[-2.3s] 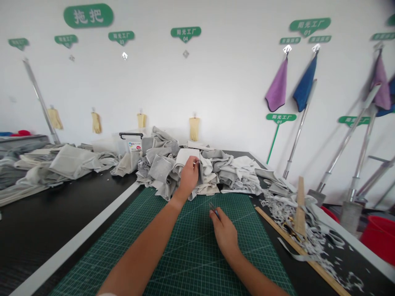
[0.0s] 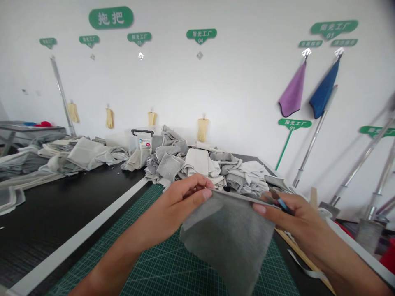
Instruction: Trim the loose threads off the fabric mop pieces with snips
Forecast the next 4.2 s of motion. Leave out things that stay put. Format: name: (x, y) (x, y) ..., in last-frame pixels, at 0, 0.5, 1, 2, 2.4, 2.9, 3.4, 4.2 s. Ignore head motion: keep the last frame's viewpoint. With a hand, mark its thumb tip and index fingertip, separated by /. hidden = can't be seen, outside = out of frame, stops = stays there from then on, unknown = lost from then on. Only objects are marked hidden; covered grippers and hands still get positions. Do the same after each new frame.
small thread snips: (278, 201) (236, 202) (228, 206) (251, 214) (238, 211) (221, 209) (204, 206) (204, 207)
grey fabric mop piece: (231, 238) (205, 249) (205, 253) (223, 253) (216, 252) (219, 254) (219, 259) (221, 263)
left hand: (209, 191)/(214, 195) (203, 199)/(202, 203) (195, 211)/(192, 215) (197, 206)/(197, 208) (199, 205)/(201, 210) stops
right hand: (255, 208)/(260, 218) (227, 204)/(240, 213) (226, 211)/(223, 209) (250, 219)/(252, 218) (213, 202)/(210, 212) (209, 203)/(206, 206) (205, 206)/(203, 211) (204, 207)/(203, 210)

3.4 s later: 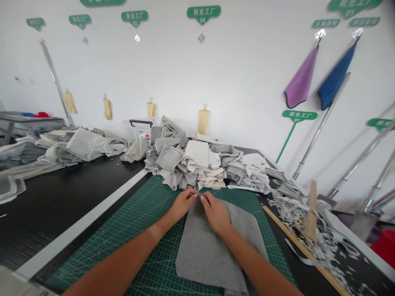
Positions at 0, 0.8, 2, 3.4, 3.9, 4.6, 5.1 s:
small thread snips: (203, 197) (204, 198) (204, 199) (236, 206) (245, 212) stops
grey fabric mop piece: (217, 247) (219, 250) (218, 249) (213, 248) (212, 255) stops
left hand: (197, 194)/(200, 195) (198, 196)/(200, 197) (198, 196)/(201, 199) (188, 201)/(190, 200) (198, 202)/(199, 205) (232, 215)/(232, 216) (233, 211)/(233, 211)
right hand: (204, 197)/(203, 201) (203, 198)/(202, 201) (203, 199)/(202, 202) (234, 208)/(234, 208) (239, 214)/(246, 220) (240, 214)/(248, 218) (239, 215)/(243, 218)

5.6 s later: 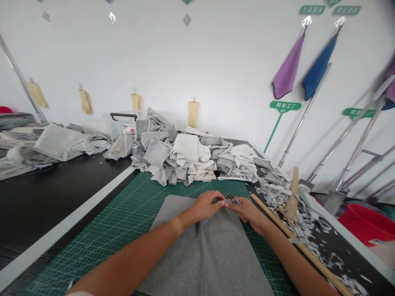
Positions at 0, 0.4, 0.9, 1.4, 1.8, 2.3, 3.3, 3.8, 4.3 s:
small thread snips: (235, 200) (235, 198) (228, 197) (228, 196) (226, 197) (226, 197) (231, 203) (255, 193) (296, 177)
grey fabric mop piece: (204, 248) (204, 248) (204, 248) (204, 248) (204, 248) (203, 248) (200, 245) (202, 205) (208, 214)
left hand: (223, 202)/(225, 200) (222, 201)/(222, 200) (222, 197)/(223, 198) (223, 197)/(224, 198) (222, 196)/(223, 198) (222, 197)/(223, 198) (217, 188)/(219, 191) (202, 150)/(204, 151) (177, 141)/(178, 145)
right hand: (227, 204)/(230, 206) (228, 201)/(229, 204) (227, 197)/(229, 206) (227, 197)/(228, 206) (227, 198)/(229, 208) (226, 199)/(227, 208) (223, 205)/(224, 209) (246, 194)/(255, 202) (277, 181)/(300, 199)

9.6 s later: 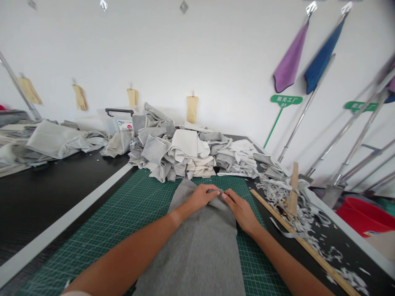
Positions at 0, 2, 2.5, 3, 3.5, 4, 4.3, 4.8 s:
small thread snips: (225, 193) hidden hidden (231, 196) (232, 197) (231, 198) (231, 197) (228, 197)
grey fabric mop piece: (198, 244) (196, 211) (188, 183) (180, 228) (183, 231) stops
left hand: (220, 192)/(222, 194) (196, 140)/(200, 142) (150, 123)/(156, 119) (154, 174)/(163, 171) (219, 196)/(220, 194) stops
right hand: (226, 195)/(225, 202) (219, 215)/(218, 215) (261, 184)/(276, 199) (224, 198)/(234, 205) (225, 198)/(226, 203) (225, 195)/(225, 198) stops

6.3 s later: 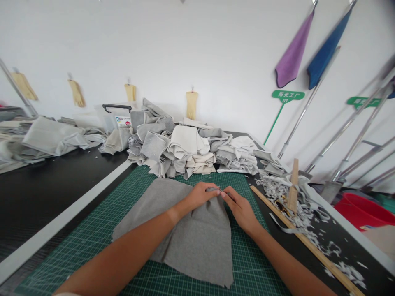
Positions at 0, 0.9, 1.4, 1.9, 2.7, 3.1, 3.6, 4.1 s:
small thread snips: (225, 192) (228, 198) (254, 180) (287, 177) (232, 194) (231, 194) (226, 191) (226, 191)
grey fabric mop piece: (183, 229) (188, 213) (197, 187) (207, 220) (198, 242) stops
left hand: (220, 192)/(221, 193) (211, 164)/(214, 164) (193, 124)/(197, 127) (155, 161)/(162, 153) (219, 191)/(220, 190) (219, 189)/(221, 190) stops
right hand: (225, 193)/(224, 199) (219, 199)/(223, 206) (243, 181)/(257, 194) (268, 179)/(276, 190) (225, 192)/(228, 201) (225, 192)/(225, 198) stops

